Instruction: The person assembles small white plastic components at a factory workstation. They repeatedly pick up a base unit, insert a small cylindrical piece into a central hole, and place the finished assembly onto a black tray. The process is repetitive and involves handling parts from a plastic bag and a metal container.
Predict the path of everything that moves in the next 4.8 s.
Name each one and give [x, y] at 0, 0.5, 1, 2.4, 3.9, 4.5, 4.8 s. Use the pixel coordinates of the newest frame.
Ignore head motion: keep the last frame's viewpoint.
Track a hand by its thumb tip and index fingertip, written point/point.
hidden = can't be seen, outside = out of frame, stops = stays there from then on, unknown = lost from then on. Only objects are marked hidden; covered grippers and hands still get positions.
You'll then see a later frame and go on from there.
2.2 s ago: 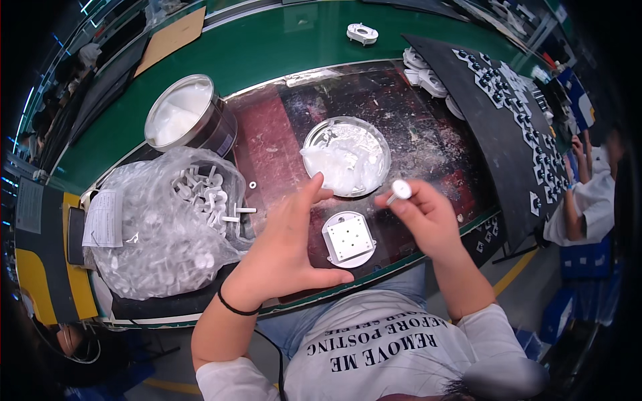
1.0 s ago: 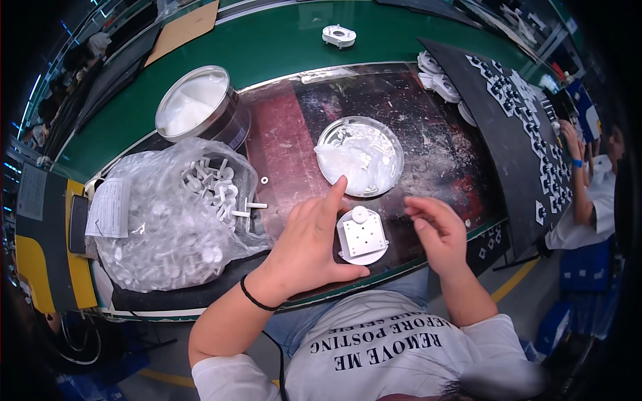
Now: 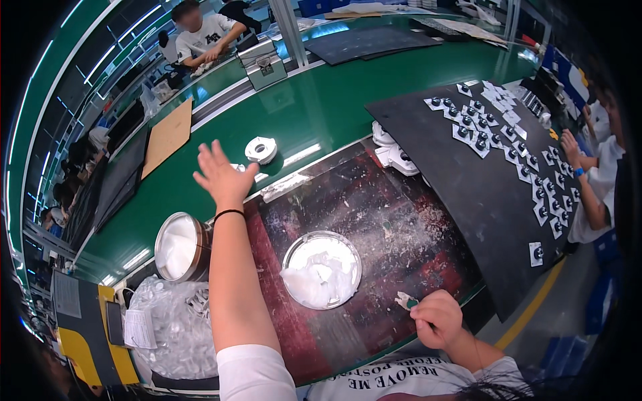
round white plastic base: [261, 149] [273, 142] [318, 340] [310, 340] [310, 340] [319, 341] [319, 345]
square white board with black knob: [537, 254] [537, 254] [537, 254] [531, 246] [328, 357] [326, 340] [322, 344]
left hand: [253, 165]/[217, 142] [286, 159]/[261, 121] [329, 360]/[312, 343] [233, 313]/[232, 304] [305, 358]/[308, 355] [329, 358]/[307, 311] [326, 358]/[306, 305]
right hand: [417, 317]/[413, 315] [417, 314]/[414, 313] [417, 308]/[413, 306] [527, 260]/[547, 242] [337, 371]/[320, 354] [341, 348]/[317, 337] [339, 353]/[316, 344]

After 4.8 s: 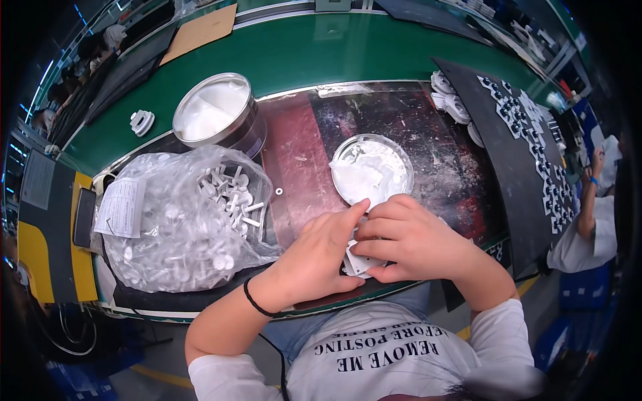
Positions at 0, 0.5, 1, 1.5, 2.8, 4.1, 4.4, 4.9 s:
left hand: [356, 278]/[366, 200] [354, 277]/[367, 199] [316, 247]/[320, 194] [252, 207]/[250, 203] [361, 285]/[365, 202] [351, 279]/[367, 204] unknown
right hand: [379, 270]/[363, 252] [374, 272]/[364, 252] [396, 270]/[396, 234] [422, 266]/[424, 241] [423, 178]/[421, 169] [425, 194]/[425, 184] [423, 181]/[424, 174] [423, 182]/[423, 175]

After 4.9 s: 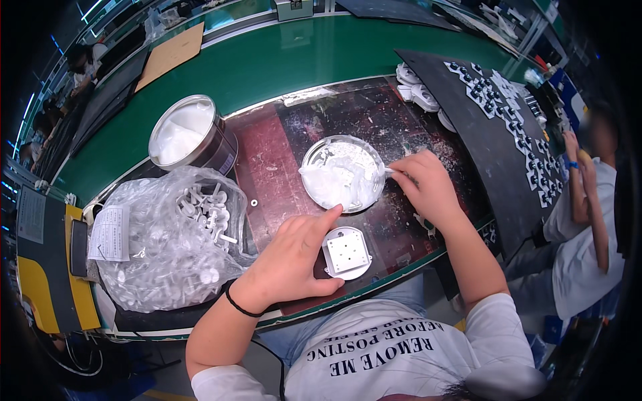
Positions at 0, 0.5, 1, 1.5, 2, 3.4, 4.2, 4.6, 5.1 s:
round white plastic base: [347, 253] [347, 253] [349, 256] [349, 256] [350, 254] [195, 100] stops
square white board with black knob: [347, 253] [347, 253] [350, 255] [350, 255] [351, 254] [199, 96] stops
white plastic pin with round head: [388, 171] [392, 173] [357, 225] [355, 228] [350, 234] hidden hidden hidden hidden
round white plastic base: hidden hidden hidden hidden hidden [420, 104] [425, 111] [402, 199] [354, 266]
left hand: [335, 280]/[339, 205] [339, 282]/[339, 204] [337, 281]/[338, 201] [336, 280]/[340, 201] [338, 281]/[337, 199] [400, 110]/[408, 93] [410, 123]/[414, 113] [384, 215]/[380, 189] [332, 275]/[345, 262]
right hand: [396, 176]/[395, 169] [398, 186]/[396, 176] [355, 240]/[348, 228] [353, 240]/[347, 228] [384, 230]/[370, 217] [425, 243]/[424, 237] [425, 241]/[422, 235] [422, 243]/[421, 232] [362, 295]/[351, 235]

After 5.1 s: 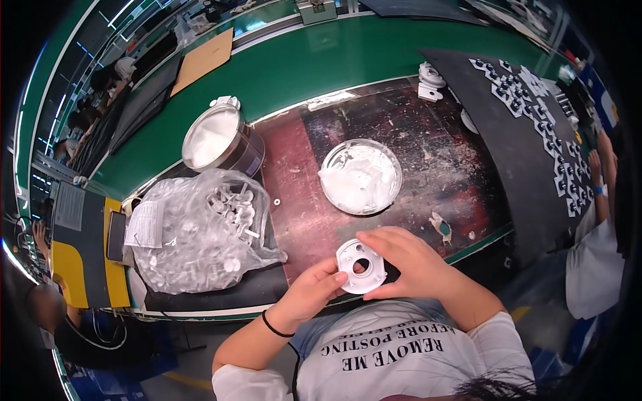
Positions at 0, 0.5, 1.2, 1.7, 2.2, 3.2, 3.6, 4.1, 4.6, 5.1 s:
round white plastic base: [360, 266] [360, 261] [371, 255] [371, 255] [371, 255] [371, 255] [371, 255] [357, 256] stops
square white board with black knob: hidden hidden hidden [559, 186] [556, 184] [371, 260] [363, 271] [360, 258] stops
left hand: [343, 272]/[359, 261] [320, 281]/[329, 265] [248, 207]/[245, 190] [248, 213]/[244, 197] [252, 216]/[248, 201] [357, 263]/[364, 263] [353, 267]/[367, 260] [360, 285]/[347, 199] [362, 281]/[354, 202] [363, 279]/[355, 202]
right hand: [371, 294]/[361, 235] [375, 285]/[360, 233] [448, 308]/[446, 280] [560, 190]/[566, 190] [550, 185]/[559, 188] [384, 290]/[374, 231] [380, 301]/[355, 255] [376, 273]/[359, 257] [376, 277]/[366, 265] [377, 275]/[372, 264]

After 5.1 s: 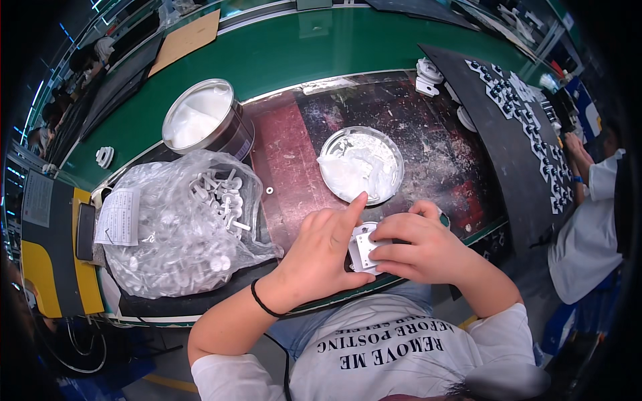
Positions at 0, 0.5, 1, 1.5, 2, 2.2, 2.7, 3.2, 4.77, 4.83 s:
white plastic pin with round head: hidden hidden hidden hidden [228, 173] [271, 177] [360, 254] [408, 171] [399, 168] [399, 168]
left hand: [365, 274]/[364, 192] [365, 275]/[364, 193] [280, 214]/[270, 186] [233, 193]/[231, 187] [228, 170]/[225, 165] [265, 176]/[272, 166] [348, 250]/[360, 233] [324, 212]/[325, 179] [320, 217]/[327, 182] [321, 217]/[327, 182]
right hand: [382, 269]/[379, 258] [381, 269]/[377, 259] [437, 255]/[450, 241] [450, 255]/[455, 253] [450, 261]/[455, 261] [422, 254]/[426, 249] [374, 252]/[371, 240] [417, 178]/[416, 169] [410, 174]/[408, 166] [409, 174]/[407, 167]

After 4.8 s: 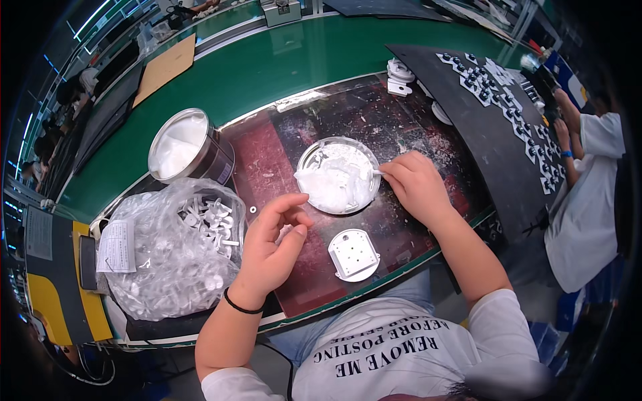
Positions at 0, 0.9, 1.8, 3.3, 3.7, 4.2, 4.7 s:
white plastic pin with round head: [377, 172] [379, 174] [389, 210] [359, 225] [362, 227] [352, 229] [355, 228]
right hand: [388, 177]/[385, 170] [389, 178]/[388, 170] [388, 222]/[377, 207] [355, 236]/[351, 224] [369, 232]/[361, 219] [422, 218]/[414, 206] [380, 244]/[364, 230]

